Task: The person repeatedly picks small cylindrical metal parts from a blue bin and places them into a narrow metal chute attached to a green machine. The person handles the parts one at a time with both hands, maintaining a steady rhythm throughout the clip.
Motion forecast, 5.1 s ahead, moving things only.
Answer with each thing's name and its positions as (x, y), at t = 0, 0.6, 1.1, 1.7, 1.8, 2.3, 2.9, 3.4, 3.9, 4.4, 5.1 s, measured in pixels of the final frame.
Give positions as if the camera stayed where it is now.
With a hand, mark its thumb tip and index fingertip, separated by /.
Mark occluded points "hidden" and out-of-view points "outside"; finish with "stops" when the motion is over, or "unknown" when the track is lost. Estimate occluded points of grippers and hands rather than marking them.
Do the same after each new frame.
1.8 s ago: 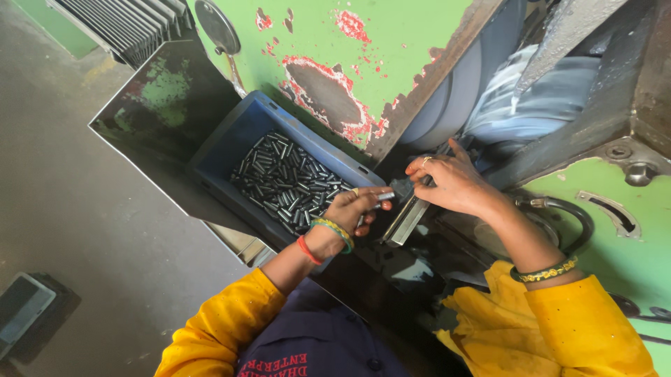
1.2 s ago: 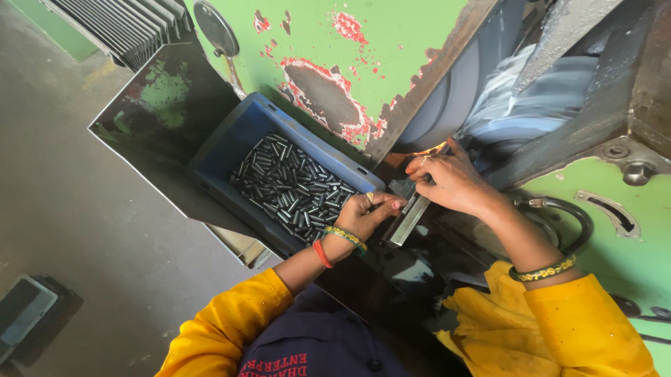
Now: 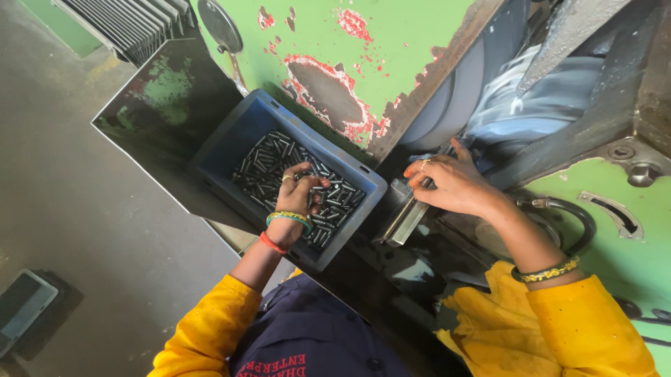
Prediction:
handful of metal pins: (312, 196) (354, 208) (337, 196) (320, 183) (313, 196) (360, 206) (355, 193) (352, 183) (350, 197) (378, 206) (390, 198)
small metal pin: hidden (377, 187) (406, 197) hidden hidden hidden hidden hidden hidden hidden hidden
left hand: (310, 179)/(310, 166) (368, 193)/(377, 183) (397, 197)/(406, 202) (313, 170)/(319, 167) (307, 181)/(312, 176) (386, 208)/(385, 203) (391, 184)/(407, 194) (359, 195)/(356, 162) (352, 204)/(358, 180) (398, 216)/(397, 205) (390, 205)/(401, 185)
right hand: (418, 194)/(411, 178) (420, 189)/(413, 177) (416, 191)/(409, 176) (416, 195)/(409, 177) (418, 193)/(411, 176) (418, 187)/(411, 175) (408, 204)/(403, 176) (415, 195)/(409, 178) (417, 190)/(411, 176) (419, 186)/(410, 176) (412, 195)/(406, 178)

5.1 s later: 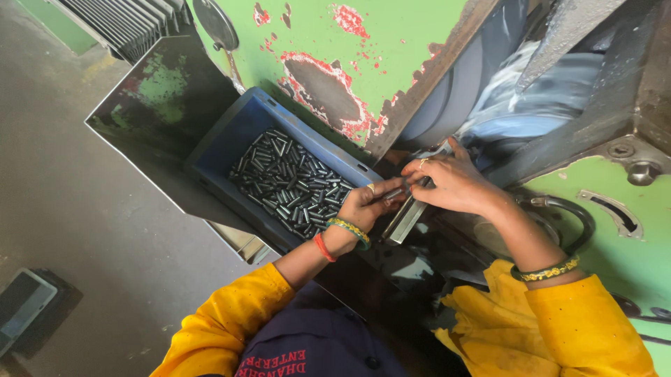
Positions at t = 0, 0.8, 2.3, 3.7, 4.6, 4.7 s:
handful of metal pins: hidden hidden hidden (326, 200) (333, 202) (352, 206)
small metal pin: hidden hidden hidden hidden (352, 195) (373, 202)
left hand: (391, 202)/(402, 182) (390, 205)/(405, 196) (330, 213)/(321, 174) (332, 201)/(328, 197) (345, 206)/(343, 199) (369, 212)/(367, 201)

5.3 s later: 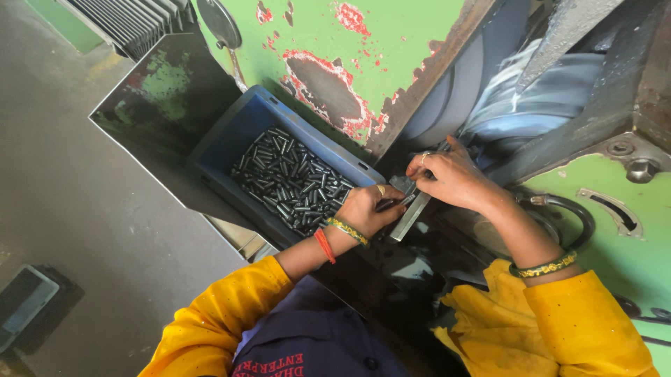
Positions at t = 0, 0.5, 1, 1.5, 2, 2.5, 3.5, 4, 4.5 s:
handful of metal pins: (385, 204) (385, 190) (360, 185) (310, 187) (355, 198) (356, 201) (358, 209) hidden hidden
small metal pin: hidden hidden hidden hidden (382, 193) (405, 202) hidden hidden hidden
small metal pin: hidden hidden hidden hidden hidden hidden (381, 194) (404, 205) hidden
left hand: (403, 208)/(402, 196) (404, 193)/(404, 194) (360, 170)/(371, 171) (305, 180)/(315, 169) (372, 198)/(377, 189) (397, 205)/(401, 203) (370, 199)/(379, 188) (395, 213)/(402, 202) (388, 182)/(402, 188)
right hand: (419, 181)/(413, 174) (412, 188)/(400, 173) (405, 200)/(404, 189) (415, 190)/(412, 188) (418, 187)/(415, 186) (418, 181)/(413, 180) (416, 191)/(415, 190) (418, 185)/(415, 185) (404, 202)/(410, 187)

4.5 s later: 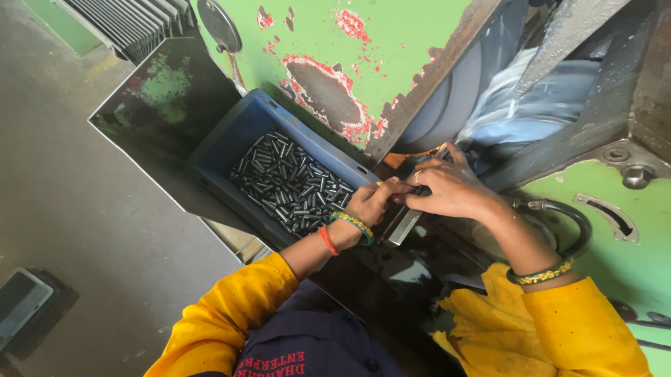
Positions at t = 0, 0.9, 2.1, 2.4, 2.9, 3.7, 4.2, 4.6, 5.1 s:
small metal pin: hidden hidden hidden (367, 191) (403, 204) hidden hidden hidden hidden
left hand: (391, 184)/(405, 190) (386, 199)/(390, 195) (351, 165)/(360, 156) (361, 192)/(371, 182) (398, 214)/(398, 202) (341, 151)/(348, 139) (322, 213)/(314, 182) (312, 209)/(315, 188) (316, 196)/(319, 190)
right hand: (406, 204)/(412, 188) (418, 190)/(416, 188) (415, 196)/(414, 195) (417, 192)/(415, 190) (420, 187)/(416, 185) (411, 204)/(412, 199) (421, 193)/(417, 190) (418, 193)/(416, 192) (414, 192)/(412, 193)

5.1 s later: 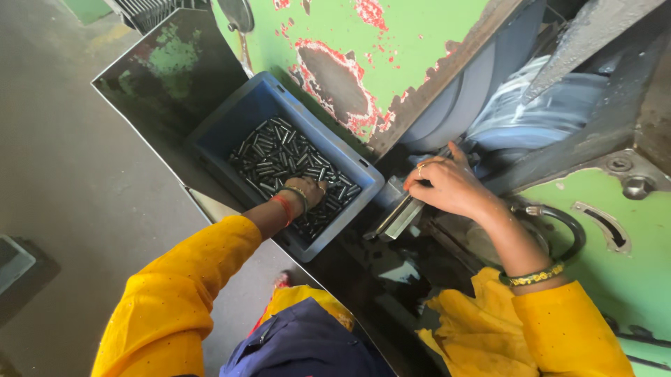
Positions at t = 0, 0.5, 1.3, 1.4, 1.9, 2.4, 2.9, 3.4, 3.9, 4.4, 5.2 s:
handful of metal pins: (318, 188) (296, 161) (364, 182) (379, 186) (385, 186) (312, 176) (307, 175) (375, 194) (389, 200) (307, 167) (345, 188)
left hand: (315, 191)/(318, 186) (295, 146)/(308, 155) (386, 195)/(382, 191) (402, 202)/(394, 198) (403, 166)/(401, 187) (301, 154)/(314, 158) (299, 161)/(314, 165) (392, 202)/(394, 200) (401, 174)/(405, 192) (297, 139)/(312, 147) (354, 170)/(364, 172)
right hand: (414, 190)/(412, 191) (418, 195)/(418, 193) (421, 187)/(418, 183) (423, 187)/(420, 184) (407, 204)/(409, 182) (415, 203)/(414, 193) (419, 197)/(416, 191) (418, 198)/(415, 191) (407, 196)/(407, 194) (407, 202)/(409, 193) (414, 195)/(416, 192)

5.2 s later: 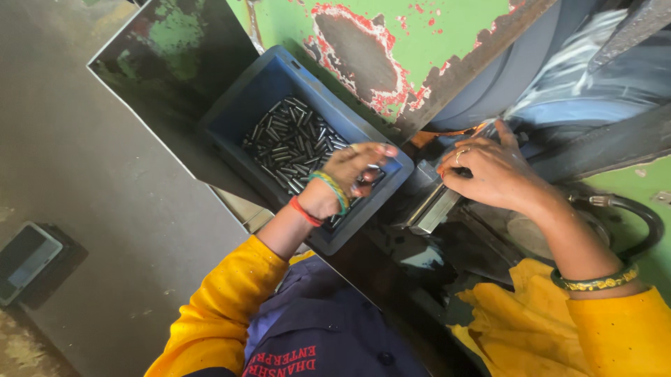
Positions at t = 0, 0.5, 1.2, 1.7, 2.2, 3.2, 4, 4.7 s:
handful of metal pins: (369, 173) (408, 189) (384, 180) (381, 175) (400, 177) (341, 174) (405, 177) (335, 159)
small metal pin: hidden hidden hidden (400, 171) (433, 189) hidden hidden hidden
small metal pin: hidden hidden hidden hidden hidden (371, 162) (438, 183) hidden
left hand: (380, 153)/(391, 155) (432, 181)/(434, 188) (387, 160)/(402, 155) (387, 171)/(395, 162) (430, 183)/(427, 183) (356, 161)/(367, 147) (429, 185)/(430, 173) (334, 142)/(346, 134)
right hand: (447, 180)/(448, 177) (445, 176)/(445, 168) (442, 188)/(442, 176) (444, 182)/(445, 176) (446, 175)/(445, 166) (445, 185)/(443, 177) (450, 172)/(443, 162) (443, 185)/(443, 174)

